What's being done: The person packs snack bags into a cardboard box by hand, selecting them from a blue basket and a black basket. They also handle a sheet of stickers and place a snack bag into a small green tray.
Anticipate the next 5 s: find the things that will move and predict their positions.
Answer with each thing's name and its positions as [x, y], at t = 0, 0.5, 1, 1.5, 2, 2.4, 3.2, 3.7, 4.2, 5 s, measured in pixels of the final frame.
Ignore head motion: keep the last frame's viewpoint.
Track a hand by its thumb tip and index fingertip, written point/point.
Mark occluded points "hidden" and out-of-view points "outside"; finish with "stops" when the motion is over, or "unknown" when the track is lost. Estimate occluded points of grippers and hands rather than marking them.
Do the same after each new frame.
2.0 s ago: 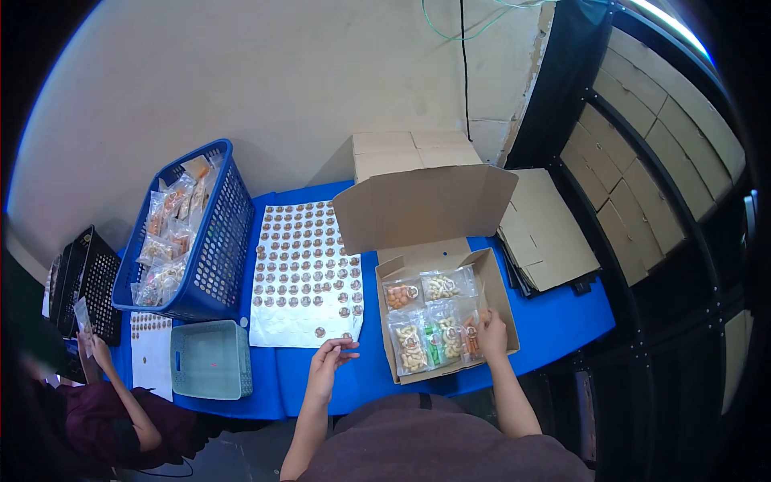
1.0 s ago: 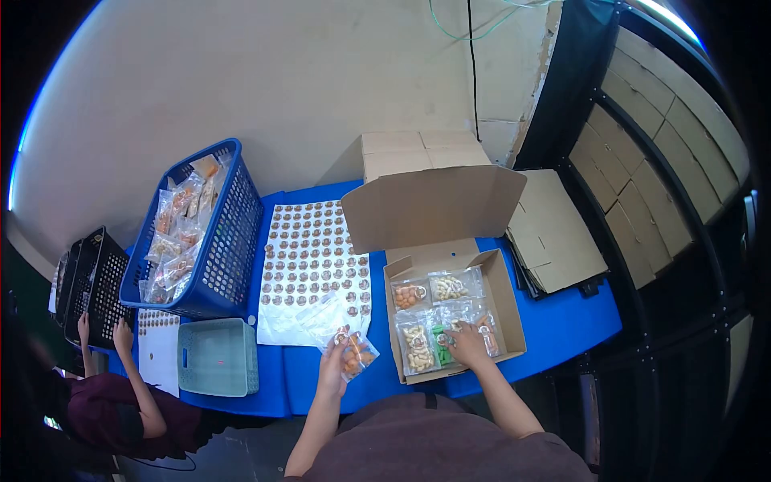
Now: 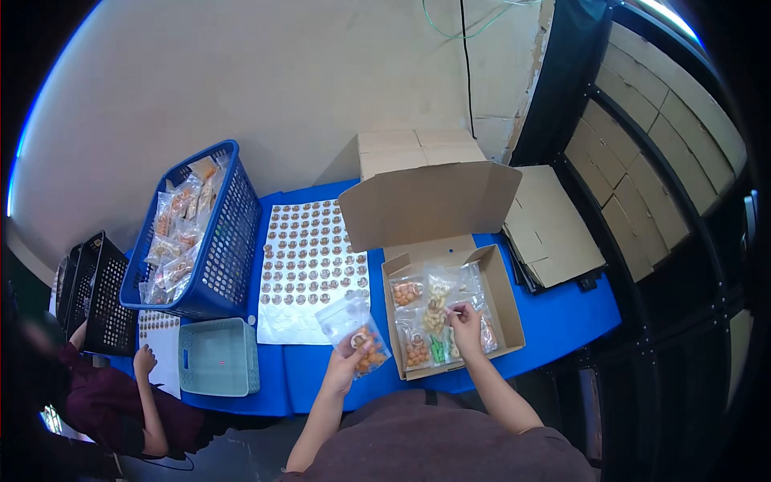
clear bag of orange ball snacks: [358, 341] [358, 335] [347, 343] stops
clear bag of white puff snacks: [436, 307] [371, 315] [365, 329] stops
clear bag of green snacks: [438, 348] [438, 348] [435, 327] [453, 328] [439, 326] [441, 332] [429, 340] stops
clear bag of pale ring snacks: [454, 343] [454, 343] [454, 343] [454, 343] [454, 343] [454, 343] [454, 343] [456, 318] [450, 335] [450, 335]
clear bag of orange stick snacks: [485, 333] [485, 333] [485, 333] [485, 333] [485, 333] [485, 333] [485, 333] [485, 333] [483, 318] [478, 312]
left hand: [368, 344]/[366, 329] [364, 334]/[367, 324] [346, 334]/[350, 329] [339, 337]/[344, 332] stops
right hand: [442, 313]/[447, 310] [434, 326]/[432, 322] [423, 353]/[418, 342] [430, 356]/[437, 346] [420, 356]/[422, 343] [412, 354]/[408, 342] [428, 333]/[434, 323] [445, 333]/[450, 318] [469, 333]/[465, 324] [475, 317]/[488, 297]

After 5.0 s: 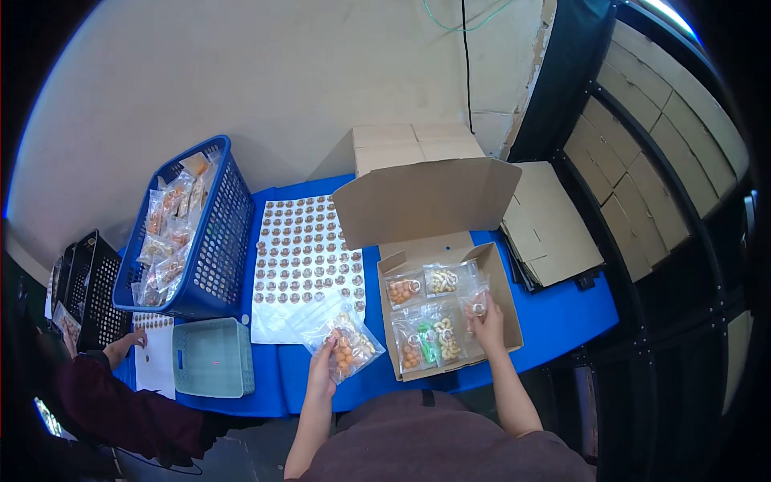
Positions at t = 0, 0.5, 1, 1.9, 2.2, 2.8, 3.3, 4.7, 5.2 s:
clear bag of orange ball snacks: [337, 347] [337, 348] [358, 351] [340, 345] [335, 346] [343, 343] [372, 354] [369, 368] [363, 348]
clear bag of white puff snacks: [355, 335] [356, 336] [380, 337] [503, 299] [499, 303] [481, 321] [481, 328] stops
clear bag of orange stick snacks: [476, 313] [464, 326] [466, 333] stops
left hand: [332, 339]/[340, 335] [333, 341]/[340, 336] [357, 346]/[362, 341] [340, 340]/[346, 333] [334, 340]/[340, 333] [349, 341]/[350, 333] [367, 348]/[378, 359] [352, 359]/[365, 343] [369, 363]/[360, 337]
right hand: [473, 317]/[486, 297] [453, 333]/[464, 312] [419, 333]/[420, 320] [518, 298]/[520, 293] [514, 300]/[516, 296] [472, 328]/[482, 315] [403, 332]/[401, 325] [378, 348]/[366, 336] [366, 355]/[362, 326]

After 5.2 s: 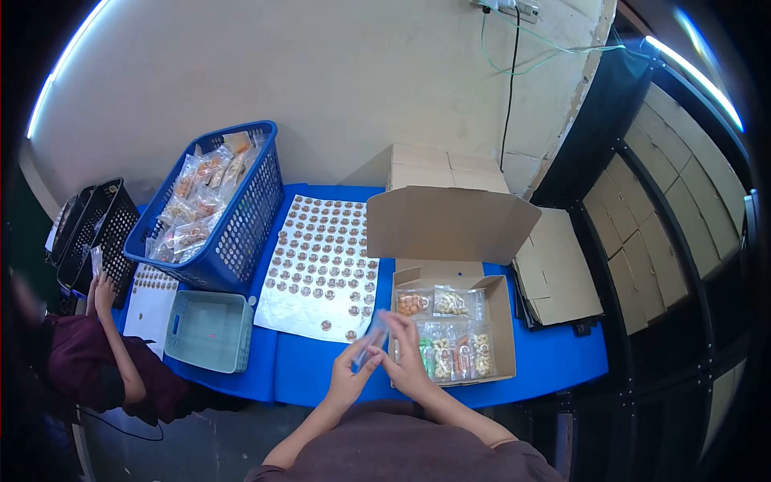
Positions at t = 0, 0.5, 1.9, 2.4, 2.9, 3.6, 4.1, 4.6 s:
clear bag of orange ball snacks: [373, 342] [384, 352] [438, 304] [431, 302] [478, 291] [459, 311] [457, 292] [455, 291]
left hand: [377, 357]/[372, 332] [385, 360]/[387, 339] [330, 341]/[336, 325] [323, 341]/[330, 328] [328, 338]/[337, 329] [331, 338]/[340, 330] [323, 339]/[332, 331] [317, 341]/[326, 334]
right hand: [375, 350]/[377, 322] [408, 331]/[388, 325] [447, 307]/[450, 298] [439, 308]/[447, 297] [496, 286]/[491, 284] [481, 312]/[473, 309] [465, 314]/[482, 296] [457, 318]/[458, 309]

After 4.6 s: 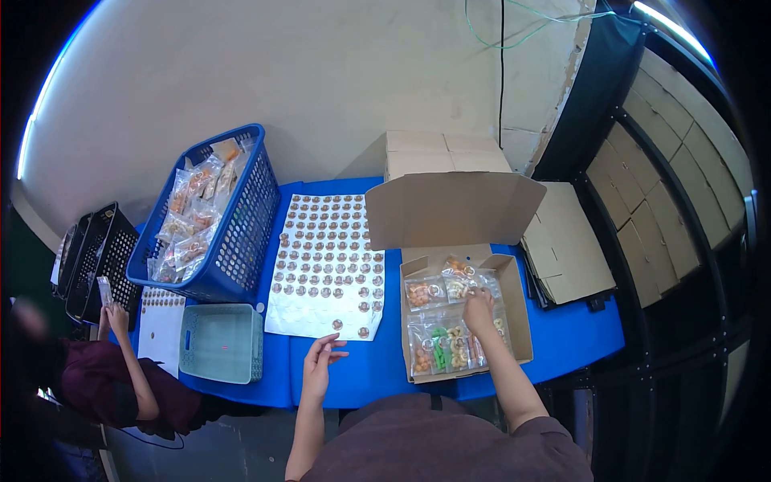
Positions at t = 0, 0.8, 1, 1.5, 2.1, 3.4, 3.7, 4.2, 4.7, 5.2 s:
left hand: [328, 346]/[337, 337] [325, 341]/[334, 331] [317, 341]/[325, 328] [236, 340]/[227, 324] [135, 255]/[129, 245] [188, 276]/[181, 247] [185, 280]/[181, 252] [189, 281]/[190, 261] [185, 278]/[179, 247] [180, 261]/[180, 247]
right hand: [469, 305]/[469, 296] [494, 320]/[490, 303] [491, 315]/[489, 292] [472, 308]/[495, 282] [197, 269]/[181, 236] [204, 234]/[211, 227] [211, 252]/[221, 243] [211, 250]/[227, 241] [202, 258]/[223, 253] [208, 238]/[214, 235]

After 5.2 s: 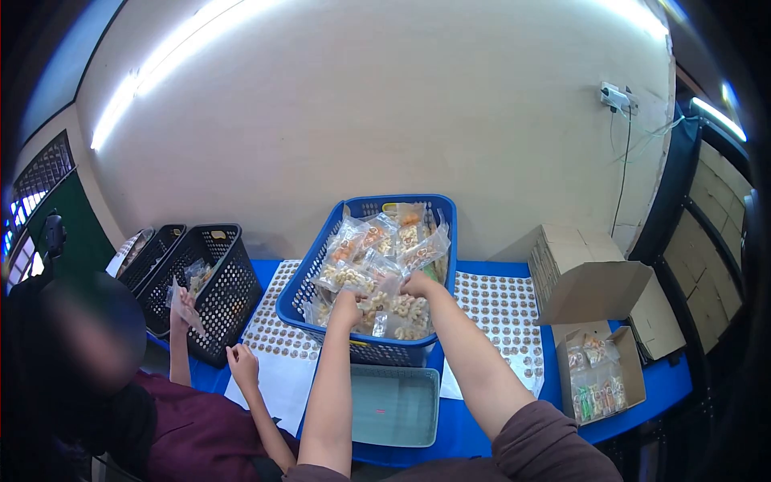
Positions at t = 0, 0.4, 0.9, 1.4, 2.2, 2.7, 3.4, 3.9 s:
clear bag of cream-colored snacks: [378, 299] [374, 287] [423, 249] [404, 242] hidden hidden hidden hidden
clear bag of dark multicolored candies: hidden hidden hidden [331, 270] [327, 271] [534, 394] [542, 400] [561, 387]
left hand: [366, 314]/[366, 299] [361, 292]/[359, 282] [362, 315]/[328, 288] [335, 283]/[327, 285] [321, 283]/[314, 280] [525, 397]/[523, 388] [537, 398]/[532, 395] [554, 382]/[549, 380]
right hand: [399, 297]/[403, 295] [380, 284]/[388, 291] [425, 251]/[435, 243] [422, 251]/[423, 247] [573, 365]/[573, 358] [625, 400]/[623, 396] [620, 350]/[617, 340] [619, 351]/[615, 345]

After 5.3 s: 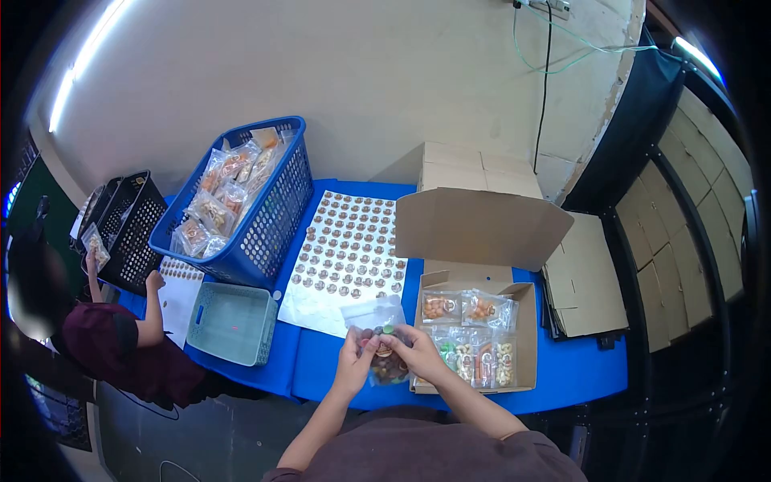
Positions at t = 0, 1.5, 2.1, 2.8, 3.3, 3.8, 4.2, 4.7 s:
clear bag of dark multicolored candies: [382, 347] [410, 324] [413, 343] [409, 341] [410, 344] [397, 341] [426, 351] [415, 369]
left hand: [370, 338]/[372, 333] [396, 358]/[377, 318] [403, 350]/[417, 338] [397, 341]/[410, 331] [407, 355]/[409, 341] [390, 354]/[389, 341] [394, 354]/[392, 335] [411, 363]/[418, 355]
right hand: [388, 336]/[383, 340] [428, 325]/[414, 319] [424, 338]/[423, 336] [417, 335]/[426, 314] [438, 328]/[425, 314] [417, 335]/[407, 333] [436, 348]/[424, 347] [424, 359]/[424, 345]

